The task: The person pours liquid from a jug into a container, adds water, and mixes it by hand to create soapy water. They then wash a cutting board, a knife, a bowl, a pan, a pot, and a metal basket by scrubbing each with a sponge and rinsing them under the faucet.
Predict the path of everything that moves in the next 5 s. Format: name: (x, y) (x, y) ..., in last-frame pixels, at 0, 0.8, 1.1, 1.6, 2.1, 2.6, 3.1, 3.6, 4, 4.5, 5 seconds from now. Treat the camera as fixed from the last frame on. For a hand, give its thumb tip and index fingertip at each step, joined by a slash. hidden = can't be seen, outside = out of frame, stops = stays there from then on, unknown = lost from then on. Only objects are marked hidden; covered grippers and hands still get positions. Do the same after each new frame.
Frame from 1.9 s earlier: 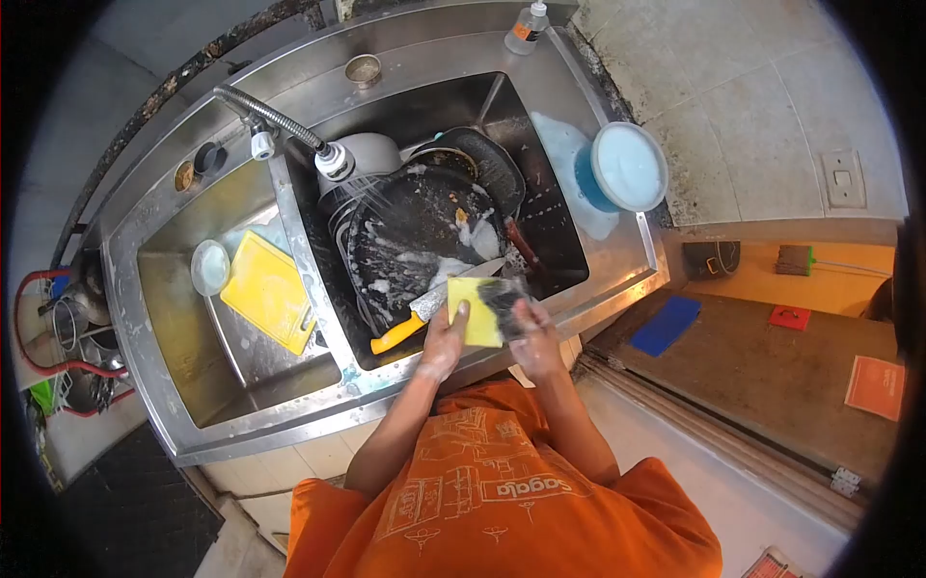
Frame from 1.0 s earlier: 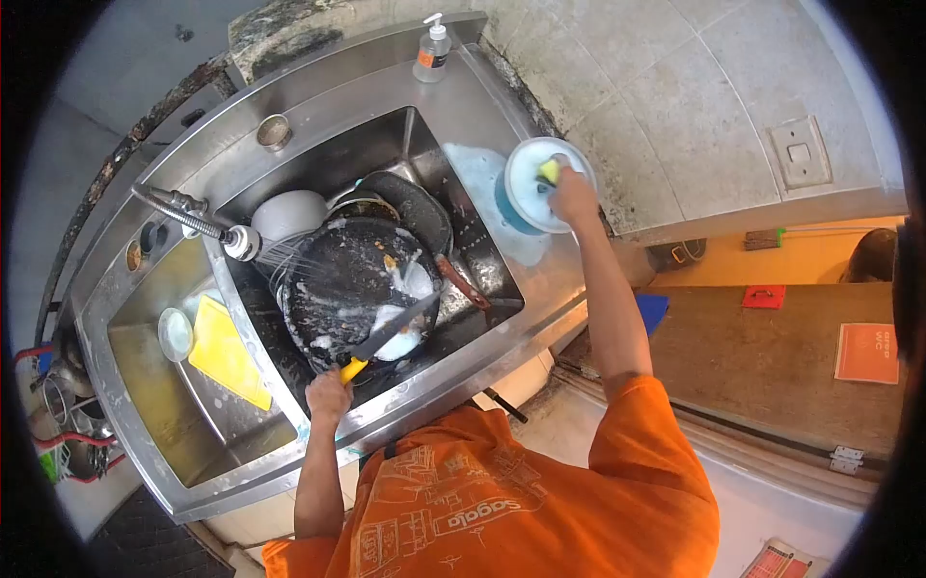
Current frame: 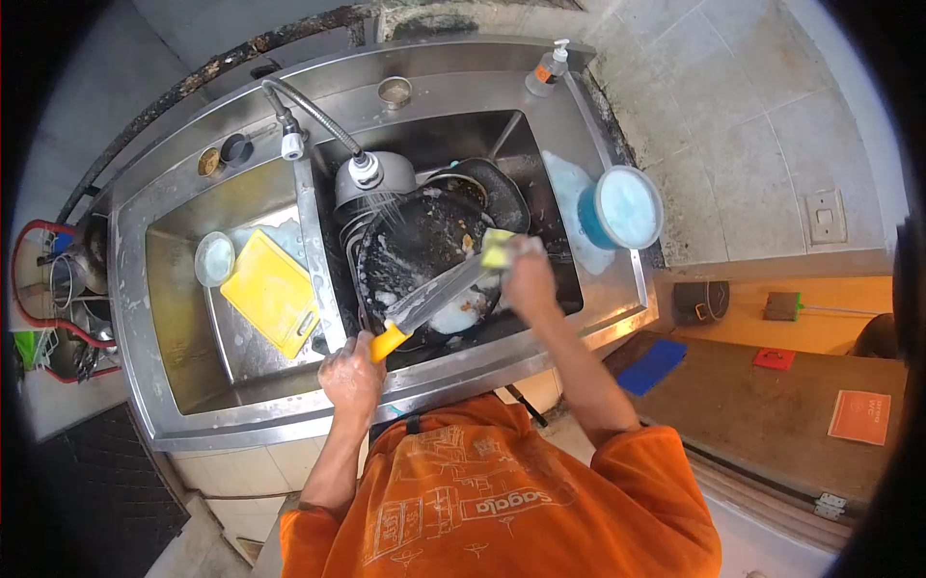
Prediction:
yellow sponge with dark scouring pad: (501, 249) (398, 248) (397, 246) (411, 284) (391, 334) (396, 339) (353, 311) (330, 311) (292, 376) (310, 374) (528, 295)
yellow-handled knife: (424, 303) (391, 304) (386, 312) (352, 282) (334, 293) (348, 285) (349, 292) (319, 358) (312, 318) (267, 319) (275, 302)
left hand: (371, 354)/(363, 346) (379, 380)/(379, 382) (370, 389)/(372, 386) (369, 347)/(364, 365) (377, 345)/(375, 342) (387, 354)/(382, 342) (332, 363)/(361, 383) (308, 415)/(292, 403) (311, 405)/(299, 395) (278, 348)/(289, 357) (295, 340)/(284, 332)
right hand: (511, 273)/(506, 255) (404, 289)/(402, 277) (406, 296)/(404, 284) (434, 279)/(429, 262) (444, 312)/(440, 301) (405, 335)/(416, 321) (370, 330)/(351, 321) (344, 328)/(338, 314) (308, 383)/(290, 373) (333, 382)/(314, 369) (535, 295)/(533, 287)

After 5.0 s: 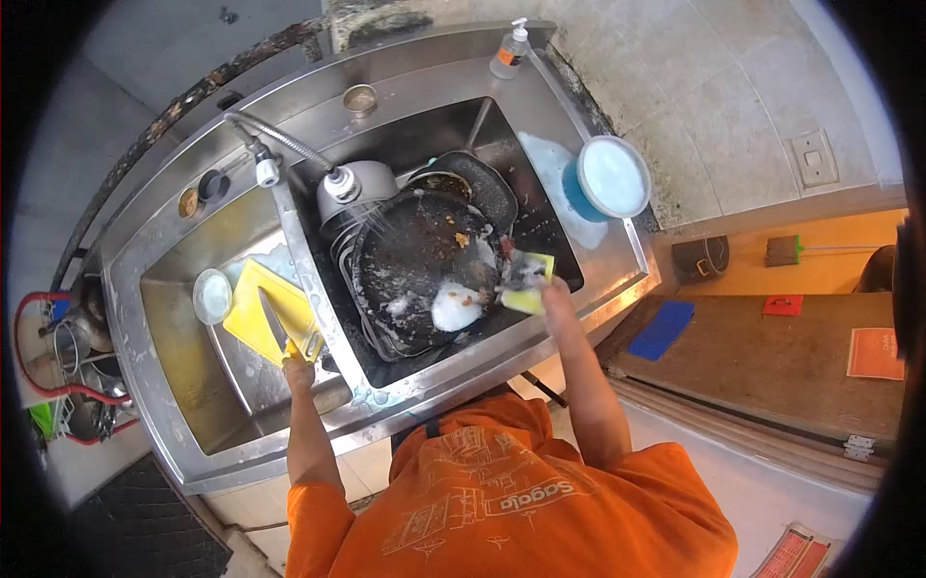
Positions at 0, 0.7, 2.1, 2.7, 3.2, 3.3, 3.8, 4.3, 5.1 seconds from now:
yellow sponge with dark scouring pad: (527, 280) (553, 261) (612, 163) (463, 275) (427, 257) (463, 222) (416, 293) (463, 237) (442, 251)
steel bowl: (438, 185) (442, 180) (441, 229) (477, 270) (474, 282) (470, 289) (448, 266) (456, 302) (457, 285)
left hand: (305, 363)/(292, 356) (428, 166)/(425, 163) (417, 256)/(408, 206) (454, 284)/(436, 255) (442, 298)/(432, 261) (447, 301)/(438, 259) (399, 289)/(412, 272) (419, 320)/(418, 293) (441, 316)/(412, 279)
right hand: (533, 279)/(530, 271) (564, 266)/(563, 247) (622, 180)/(620, 161) (481, 279)/(481, 270) (444, 265)/(441, 249) (454, 239)/(460, 231) (422, 308)/(418, 282) (472, 265)/(465, 258) (452, 274)/(454, 249)

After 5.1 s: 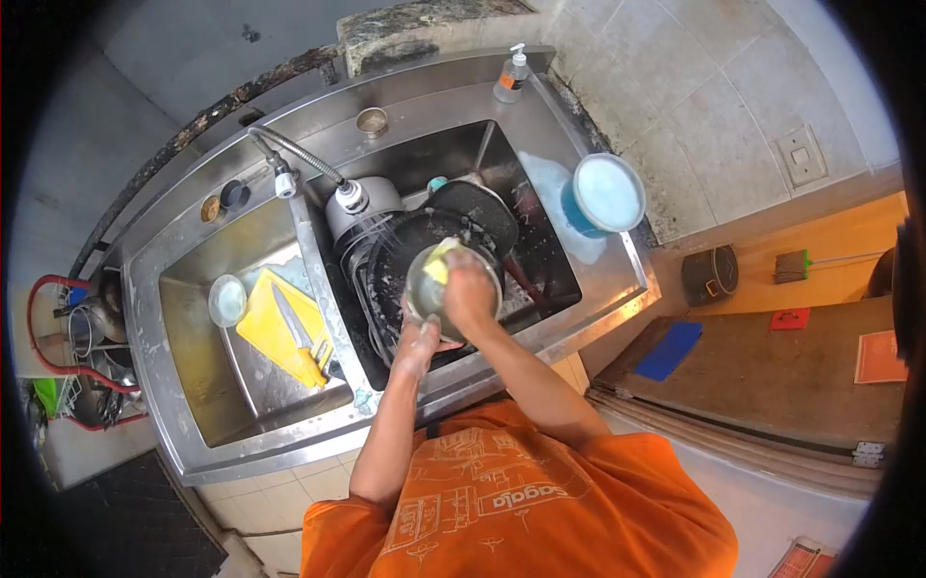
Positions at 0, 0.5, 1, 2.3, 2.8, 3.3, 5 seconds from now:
yellow sponge with dark scouring pad: (441, 260) (415, 292) (447, 296) (449, 276) (464, 272) (399, 278) (426, 347)
steel bowl: (453, 290) (448, 288) (450, 289) (430, 289) (425, 275) (421, 309) (363, 297)
left hand: (436, 318)/(411, 284) (429, 316)/(409, 283) (427, 305)/(404, 279) (413, 323)/(392, 280) (431, 334)/(406, 289) (392, 295)/(402, 299) (360, 304)/(347, 285)
right hand: (451, 282)/(452, 259) (427, 309)/(419, 296) (446, 291)/(444, 282) (440, 294)/(438, 286) (435, 269)/(428, 259) (417, 292)/(420, 275) (408, 312)/(418, 299)

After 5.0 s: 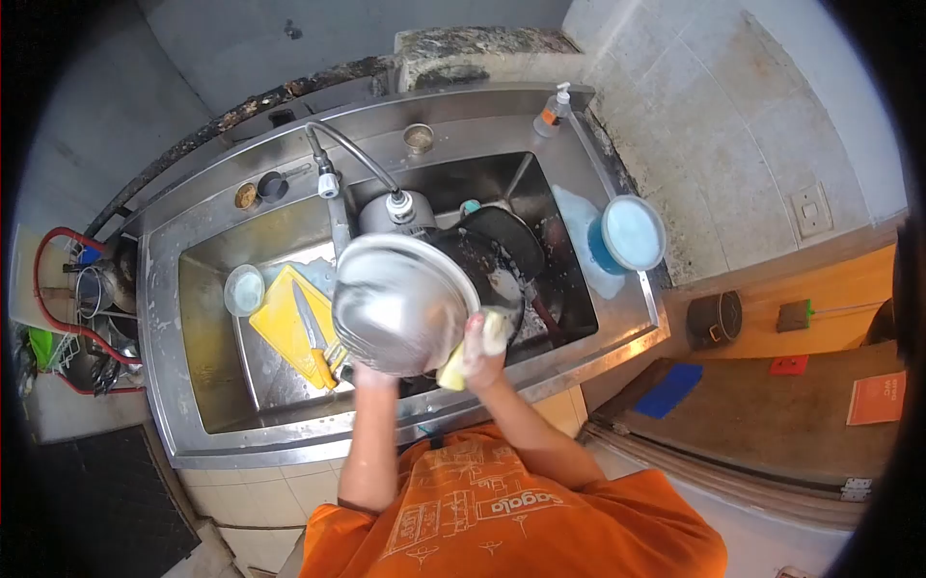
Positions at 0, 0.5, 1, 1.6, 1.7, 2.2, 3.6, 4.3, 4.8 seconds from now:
yellow sponge with dark scouring pad: (466, 357) (458, 310) (459, 318) (372, 319) (400, 314) (521, 336) (529, 304) (460, 350) (349, 264)
steel bowl: (404, 303) (419, 340) (399, 302) (344, 339) (308, 330) (308, 355) (332, 309) hidden hidden
large round black pan: (466, 292) (466, 292) (466, 292) (466, 292) (466, 292) (466, 292) (463, 268) (328, 322) (290, 330)
left hand: (406, 309)/(394, 290) (371, 283)/(380, 310) (324, 319)/(358, 298) (295, 338)/(311, 326) (281, 341)/(292, 336) (318, 360)/(317, 356) (405, 310)/(396, 313) (300, 373)/(295, 369) (292, 371)/(287, 361)
right hand: (454, 322)/(462, 311) (435, 312)/(449, 308) (442, 266)/(439, 267) (361, 324)/(359, 304) (387, 314)/(393, 300) (518, 326)/(521, 317) (520, 290)/(521, 300) (450, 347)/(442, 333) (349, 295)/(358, 289)

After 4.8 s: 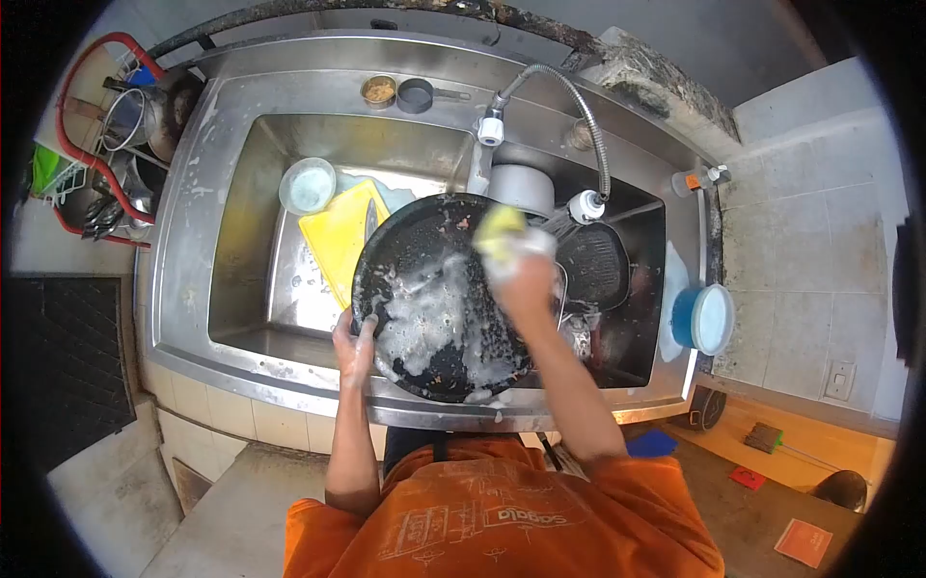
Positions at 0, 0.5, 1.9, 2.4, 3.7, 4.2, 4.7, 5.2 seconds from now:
yellow sponge with dark scouring pad: (505, 236) (382, 264) (411, 270) (381, 287) (546, 261) (586, 360) (550, 376) (534, 354)
large round black pan: (451, 298) (449, 296) (459, 300) (459, 298) (455, 300) (454, 278) (466, 318) (455, 297)
left hand: (372, 318)/(366, 303) (372, 317)/(363, 304) (371, 321)/(362, 306) (369, 317)/(360, 303) (368, 297)/(366, 298) (314, 237)/(345, 207) (368, 282)/(378, 281) (374, 283)/(385, 281)
right hand: (491, 269)/(501, 266) (397, 288)/(401, 274) (425, 299)/(429, 293) (394, 299)/(394, 286) (532, 263)/(534, 252) (557, 329)/(573, 285) (537, 348)/(528, 336) (540, 339)/(524, 320)

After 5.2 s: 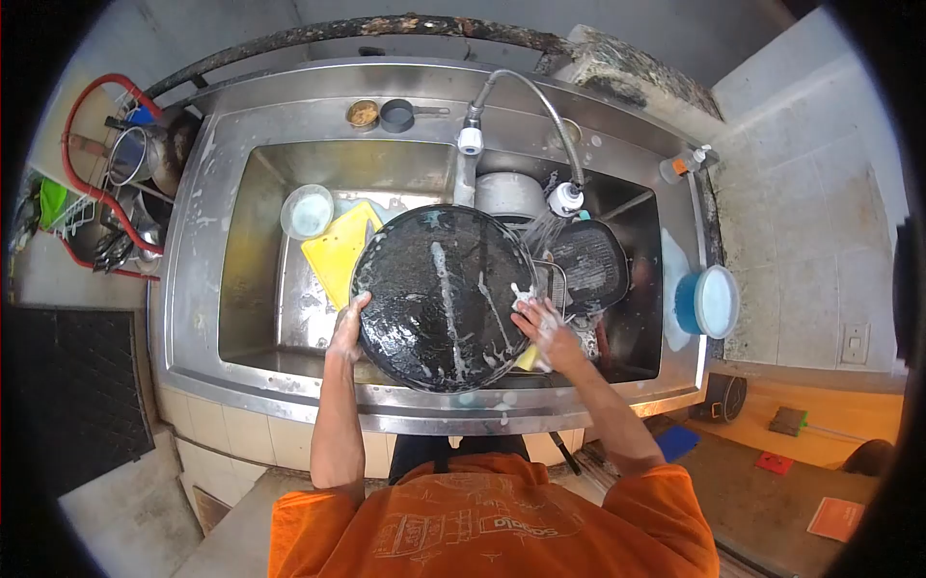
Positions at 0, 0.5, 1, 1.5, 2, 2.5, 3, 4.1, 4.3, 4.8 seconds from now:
yellow sponge with dark scouring pad: (531, 351) (386, 253) (371, 263) (420, 216) (556, 292) (381, 286) (395, 306) (342, 232) (352, 236) (393, 253)
large round black pan: (443, 298) (429, 302) (434, 298) (442, 293) (436, 297) (311, 259) (330, 274) (340, 253) (388, 269) (388, 269)
left hand: (368, 292)/(380, 292) (347, 293)/(363, 298) (349, 293)/(360, 297) (374, 288)/(360, 291) (357, 292)/(350, 300) (250, 287)/(256, 288) (277, 293)/(273, 294) (295, 288)/(293, 289) (334, 475)/(334, 465) (305, 289)/(297, 280)
right hand: (535, 336)/(516, 317) (392, 281)/(389, 252) (386, 281)/(394, 277) (436, 238)/(446, 229) (545, 275)/(535, 276) (362, 272)/(378, 266) (382, 292)/(391, 295) (339, 240)/(344, 234) (336, 264)/(339, 244) (413, 259)/(408, 235)

